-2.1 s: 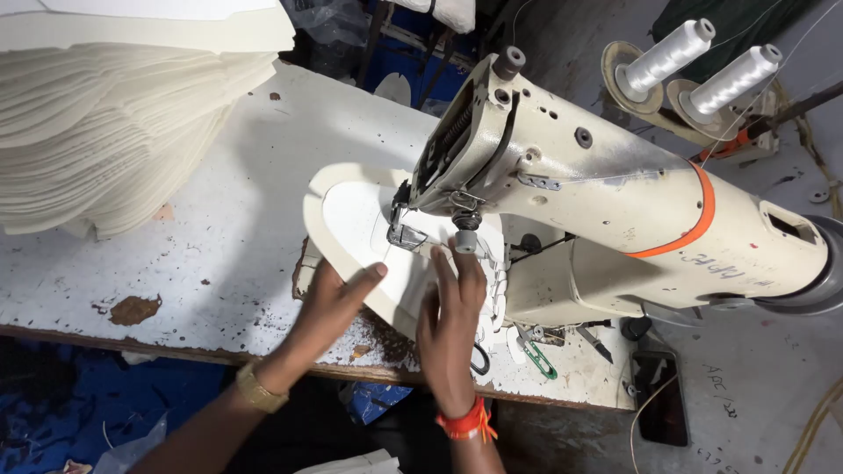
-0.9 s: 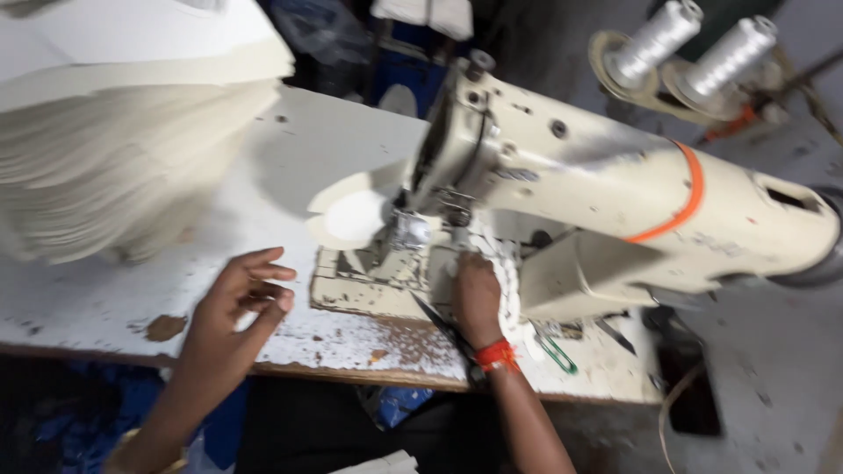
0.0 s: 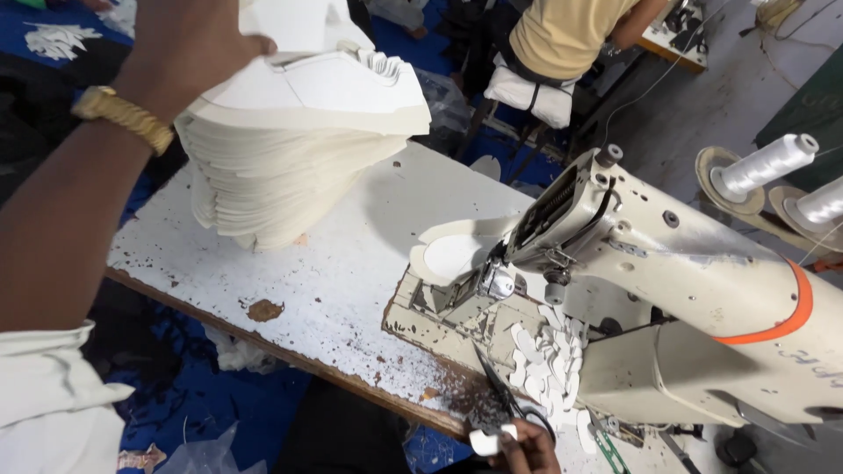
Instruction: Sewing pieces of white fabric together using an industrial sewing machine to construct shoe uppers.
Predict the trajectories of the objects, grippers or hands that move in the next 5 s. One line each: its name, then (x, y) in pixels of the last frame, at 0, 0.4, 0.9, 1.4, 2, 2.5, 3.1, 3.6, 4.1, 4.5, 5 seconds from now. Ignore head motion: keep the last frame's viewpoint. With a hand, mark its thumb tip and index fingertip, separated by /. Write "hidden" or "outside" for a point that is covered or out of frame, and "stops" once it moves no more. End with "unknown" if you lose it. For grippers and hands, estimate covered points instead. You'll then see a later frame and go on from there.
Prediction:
white fabric shoe upper: (310, 72) (328, 237) (338, 337) (336, 333) (334, 331) (335, 332) (426, 350) (472, 274) (479, 254) (474, 248) (475, 245)
small curved white fabric tab: (491, 438) (447, 428) (362, 371) (334, 360) (334, 358) (334, 358) (422, 402) (487, 292) (497, 278) (494, 269) (493, 271)
left hand: (276, 55)/(228, 7) (295, 275)/(292, 253) (322, 367)/(320, 353) (314, 359)/(316, 348) (320, 360)/(317, 344) (322, 359)/(315, 342) (397, 388)/(397, 350) (475, 292)/(458, 264) (485, 271)/(473, 240) (484, 263)/(476, 229) (488, 268)/(478, 234)
right hand: (509, 438)/(514, 423) (465, 427)/(468, 412) (385, 370)/(381, 361) (353, 358)/(350, 347) (351, 355)/(348, 343) (353, 356)/(350, 343) (493, 432)/(504, 405) (716, 403)/(699, 363) outside unknown

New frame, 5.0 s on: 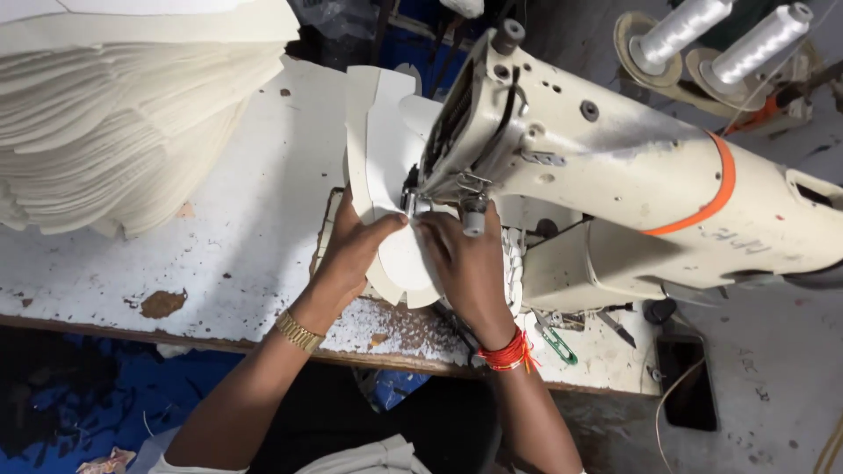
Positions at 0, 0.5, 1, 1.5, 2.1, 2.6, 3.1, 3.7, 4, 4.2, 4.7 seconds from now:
white fabric shoe upper: (393, 191) (390, 186) (385, 186) (388, 197) (375, 221) (370, 218) (367, 213) (377, 244) (387, 233) (401, 230) (410, 220)
dark sewing machine handwheel: (822, 276) (822, 276) (822, 276) (822, 276) (822, 276) (822, 276) (822, 276) (822, 276) (822, 276) (822, 276) outside
left hand: (405, 218)/(388, 180) (396, 213)/(354, 156) (396, 215)/(353, 152) (396, 207)/(376, 139) (409, 192)/(427, 157) (369, 235)/(351, 208) (390, 228)/(388, 217) (393, 195)/(397, 182) (397, 199)/(406, 184) (396, 192)/(395, 181) (386, 203)/(378, 181)
right hand: (423, 232)/(426, 217) (416, 229)/(423, 215) (416, 231)/(422, 220) (410, 228)/(421, 223) (398, 220)/(419, 231) (409, 231)/(415, 223) (407, 233)/(413, 228) (404, 233)/(410, 227) (446, 263)/(443, 247) (708, 275)/(727, 257) outside

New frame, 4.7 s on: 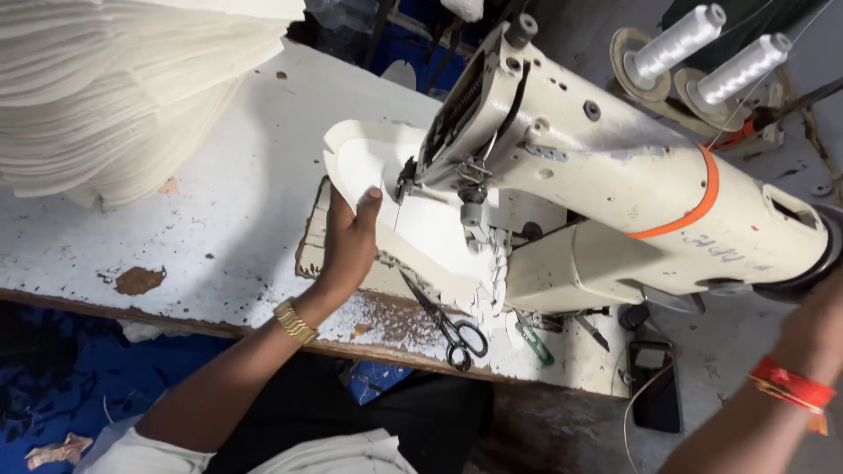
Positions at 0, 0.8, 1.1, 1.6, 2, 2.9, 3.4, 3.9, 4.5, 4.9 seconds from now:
white fabric shoe upper: (419, 105) (419, 105) (419, 105) (419, 105) (383, 152) (303, 255) (369, 91) (368, 100) stops
white fabric shoe upper: (408, 211) (368, 181) (361, 176) (358, 175) (350, 194) (350, 194) (350, 194) (366, 228) (363, 230) (373, 236)
small curved white fabric tab: (402, 200) (376, 191) (373, 191) (367, 192) (362, 203) (362, 203) (362, 203) (368, 206) hidden hidden
black scissors: (448, 327) (448, 327) (448, 327) (448, 327) (421, 339) (350, 316) (389, 327) (411, 279) (431, 327) (431, 327)
dark sewing machine handwheel: (817, 263) (810, 257) (802, 256) (795, 264) stops
left hand: (381, 193)/(372, 171) (387, 219)/(398, 228) (385, 219)/(399, 226) (385, 236)/(397, 243) (350, 214)/(320, 152) (311, 224)/(299, 185) (305, 109)/(306, 100) (356, 190)/(355, 187) (371, 203)/(360, 202) (375, 214)/(368, 213)
right hand: outside/(827, 224) outside/(825, 206) outside/(824, 206) (589, 347)/(595, 335) (444, 381)/(452, 343) (359, 332)/(371, 283) (402, 361)/(410, 317) (425, 286)/(443, 242) (388, 244)/(409, 213) (413, 234)/(414, 202)

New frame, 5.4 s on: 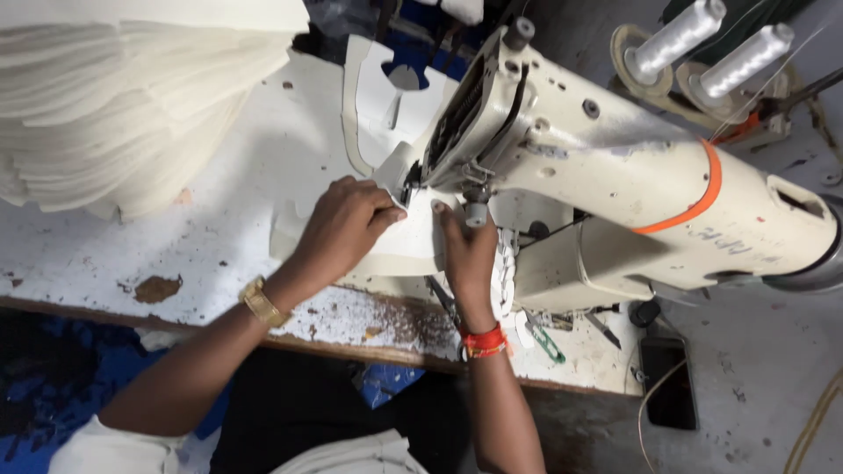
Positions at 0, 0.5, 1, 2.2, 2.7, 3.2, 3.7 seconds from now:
white fabric shoe upper: (402, 240) (405, 229) (401, 226) (404, 229) (387, 189) (380, 215) (378, 213)
left hand: (403, 220)/(385, 224) (395, 221)/(383, 222) (397, 213)/(391, 207) (397, 217)/(393, 198) (363, 176)/(355, 155) (374, 234)/(377, 215) (384, 228)/(378, 207)
right hand: (442, 215)/(447, 212) (398, 251)/(420, 221) (414, 230)/(430, 202) (430, 190)/(443, 193) (403, 251)/(423, 221) (428, 244)/(417, 211) (436, 237)/(419, 198)

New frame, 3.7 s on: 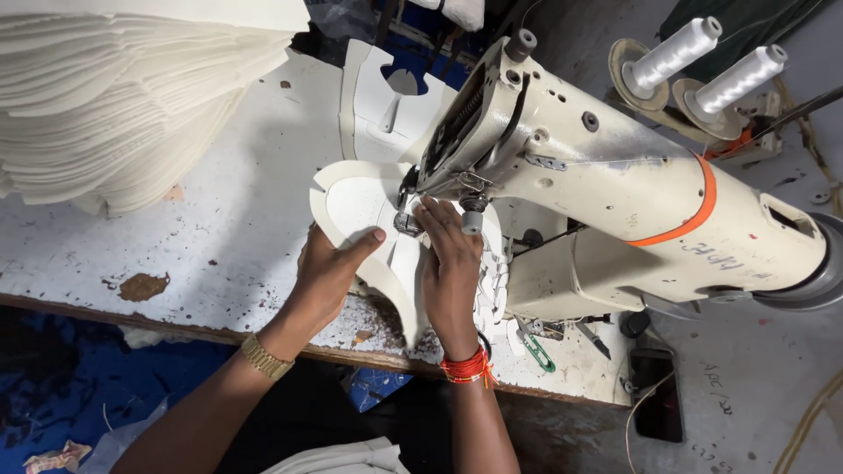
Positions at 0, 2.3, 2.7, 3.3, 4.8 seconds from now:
white fabric shoe upper: (375, 221) (360, 171) stops
white fabric shoe upper: (165, 13) outside outside (274, 307) (262, 306)
small curved white fabric tab: hidden (499, 288) (444, 333) (335, 338) (265, 338)
left hand: (381, 237)/(375, 215) outside outside (261, 345)/(259, 333) (249, 343)/(246, 327)
right hand: (434, 246)/(417, 207) (496, 291)/(498, 280) (458, 337)/(467, 317) (353, 340)/(351, 330) (283, 334)/(278, 324)

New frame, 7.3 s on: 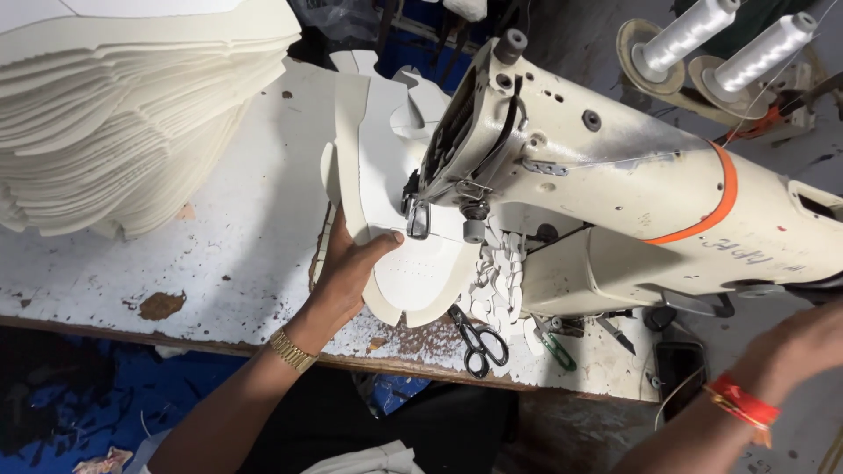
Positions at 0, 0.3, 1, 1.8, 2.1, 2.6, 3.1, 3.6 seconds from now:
white fabric shoe upper: (399, 217) (401, 209) (391, 202) (387, 202) (389, 203) (374, 232) (376, 225) (374, 221)
small curved white fabric tab: (415, 242) (417, 238) (411, 231) (403, 227) hidden hidden hidden hidden
dark sewing machine handwheel: (822, 290) (825, 287) (799, 303) stops
left hand: (400, 238)/(376, 188) (403, 233)/(376, 181) (402, 226)/(378, 183) (391, 219)/(352, 157) (394, 206)/(364, 134) (414, 200)/(434, 168) (374, 238)/(362, 216) (390, 235)/(384, 219)
right hand: outside/(838, 297) outside/(836, 270) (413, 242)/(423, 227) (411, 240)/(420, 230) (410, 239)/(417, 232) (398, 236)/(414, 243) (417, 247)/(415, 233) (409, 247)/(410, 236)

